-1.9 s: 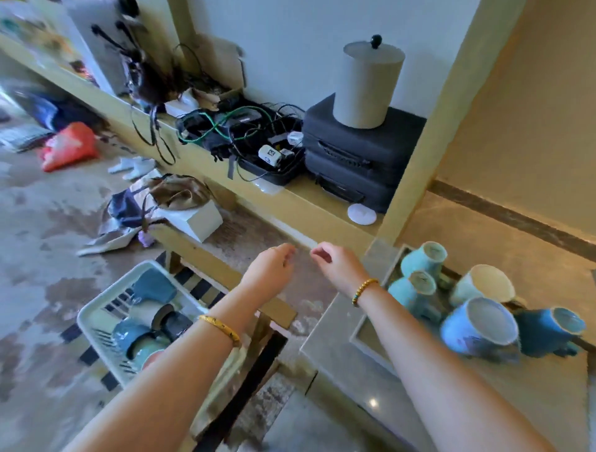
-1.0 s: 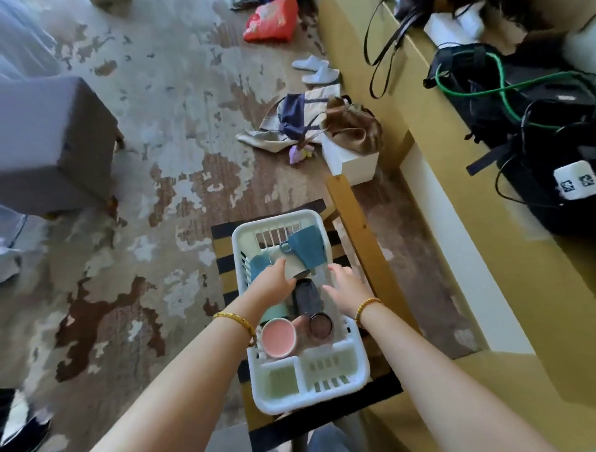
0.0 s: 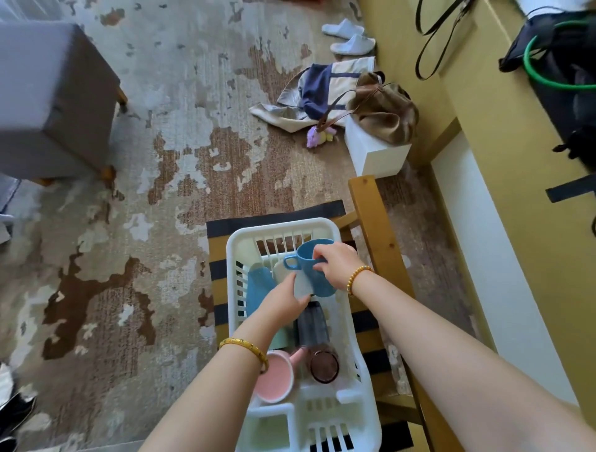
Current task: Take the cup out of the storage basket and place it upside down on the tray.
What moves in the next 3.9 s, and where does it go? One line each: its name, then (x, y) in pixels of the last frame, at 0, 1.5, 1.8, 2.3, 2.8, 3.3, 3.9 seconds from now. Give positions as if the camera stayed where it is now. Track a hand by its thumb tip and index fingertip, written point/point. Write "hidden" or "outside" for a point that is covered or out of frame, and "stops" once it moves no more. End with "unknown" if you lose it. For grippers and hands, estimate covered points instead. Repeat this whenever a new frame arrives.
blue tapered mug: (315, 266) hidden hidden hidden hidden outside outside

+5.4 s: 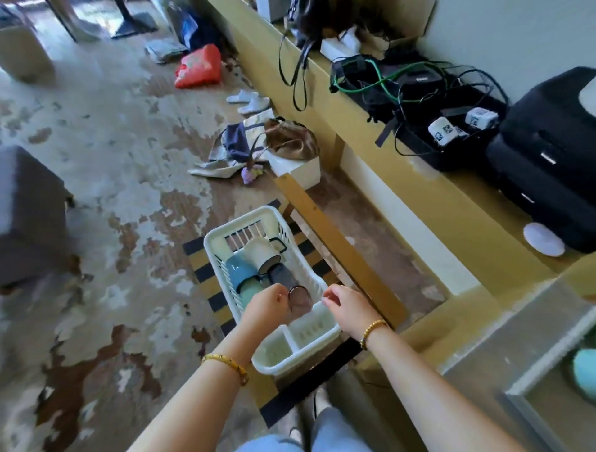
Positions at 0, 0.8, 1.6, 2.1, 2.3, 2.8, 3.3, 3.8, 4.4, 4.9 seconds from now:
pink mug: (267, 312) (267, 312) (267, 310) (252, 282) (258, 259) (434, 245) outside outside outside outside
left hand: (283, 295)/(286, 295) (281, 317)/(257, 298) (278, 319)/(259, 295) (263, 299)/(249, 257) (273, 277)/(257, 228) (465, 285)/(425, 209) outside outside outside outside
right hand: (323, 297)/(322, 297) (281, 304)/(271, 295) (278, 300)/(272, 296) (269, 275)/(265, 273) (285, 261)/(277, 257) (451, 262)/(435, 268) outside outside outside outside

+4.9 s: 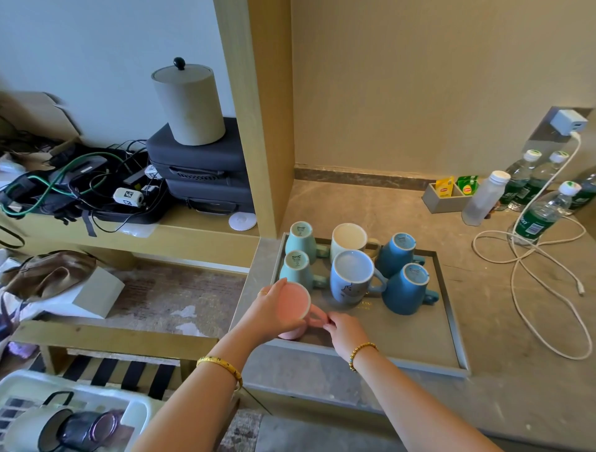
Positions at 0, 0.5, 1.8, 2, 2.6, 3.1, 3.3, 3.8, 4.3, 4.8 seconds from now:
white ribbed mug with black handle: (37, 429) (37, 429) (37, 429) (37, 429) (34, 429) (9, 431) outside outside outside (193, 272)
left hand: (304, 321)/(284, 274) (303, 309)/(282, 274) outside outside (20, 445)/(11, 446) outside outside outside outside (202, 275)/(167, 242)
right hand: (325, 322)/(323, 328) (337, 322)/(324, 305) (57, 441)/(58, 435) (55, 434)/(57, 424) (50, 424)/(57, 429) (31, 418)/(25, 427) (10, 424)/(6, 433) outside (17, 311)/(30, 292) (236, 244)/(227, 237)

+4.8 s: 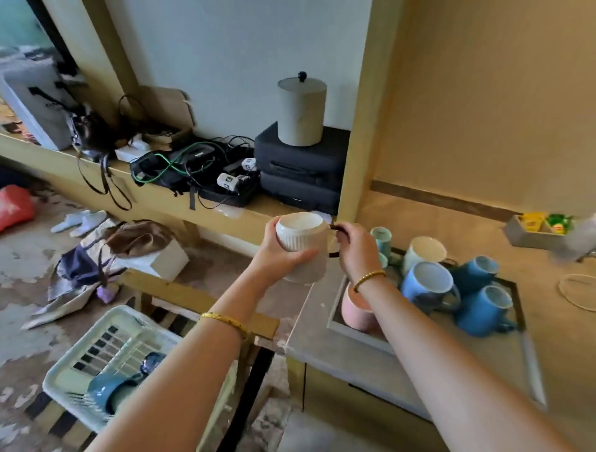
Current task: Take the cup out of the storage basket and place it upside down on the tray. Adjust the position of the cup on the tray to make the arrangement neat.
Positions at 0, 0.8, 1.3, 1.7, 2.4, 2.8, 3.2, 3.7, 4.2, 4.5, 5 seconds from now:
white ribbed mug with black handle: (304, 246) (454, 309) (442, 328) (435, 330) (430, 329) (432, 328) (423, 330) stops
left hand: (316, 248)/(290, 218) (464, 322)/(452, 277) (447, 350)/(440, 296) (437, 351)/(430, 297) (430, 350)/(426, 296) (435, 344)/(423, 300) (376, 256)/(371, 245) (187, 299)/(184, 302) (106, 377)/(106, 374) (98, 380)/(85, 382) (115, 385)/(95, 390)
right hand: (341, 231)/(332, 224) (497, 320)/(485, 311) (476, 341)/(468, 335) (464, 341)/(456, 337) (458, 339)/(450, 335) (466, 329)/(457, 310) (406, 263)/(403, 264) (214, 295)/(214, 294) (148, 349)/(151, 347) (128, 360)/(131, 358) (132, 368)/(133, 368)

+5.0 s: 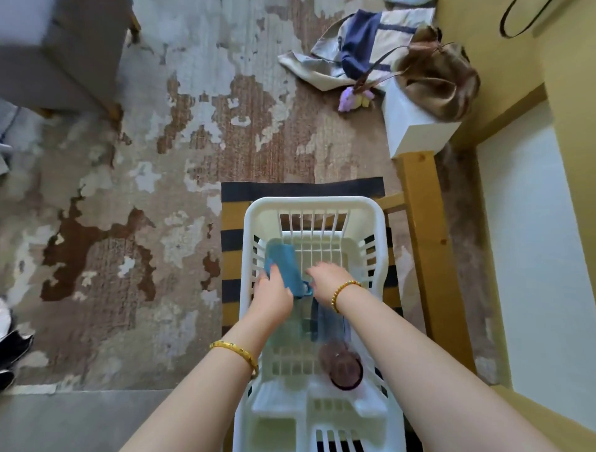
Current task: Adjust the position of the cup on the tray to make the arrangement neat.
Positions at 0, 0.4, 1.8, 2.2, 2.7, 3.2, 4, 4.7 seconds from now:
blue tapered mug: (284, 267) (288, 268) (422, 414) hidden hidden hidden hidden hidden
left hand: (287, 285)/(272, 257) (294, 283)/(272, 254) outside/(439, 377) unknown
right hand: (312, 282)/(311, 275) (305, 288)/(307, 278) outside/(449, 440) unknown

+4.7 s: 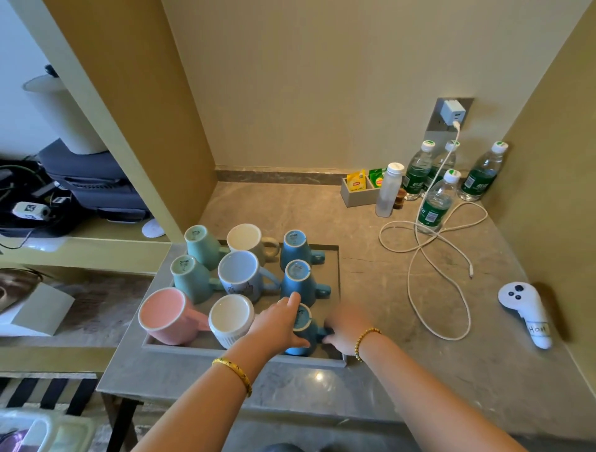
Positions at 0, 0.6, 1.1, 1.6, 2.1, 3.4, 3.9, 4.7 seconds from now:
blue tapered mug: (303, 329) (283, 324) stops
left hand: (310, 344)/(300, 301) (231, 244)/(236, 226) (190, 237)/(196, 216) (200, 244)/(207, 222) (200, 244)/(200, 229) (188, 281)/(201, 256) (194, 274)/(189, 261) (197, 272)/(182, 266)
right hand: (320, 333)/(330, 332) (264, 237)/(263, 249) (227, 237)/(235, 225) (222, 238)/(228, 228) (211, 249)/(202, 252) (199, 270)/(212, 280) (202, 277)/(205, 271) (204, 281)/(203, 285)

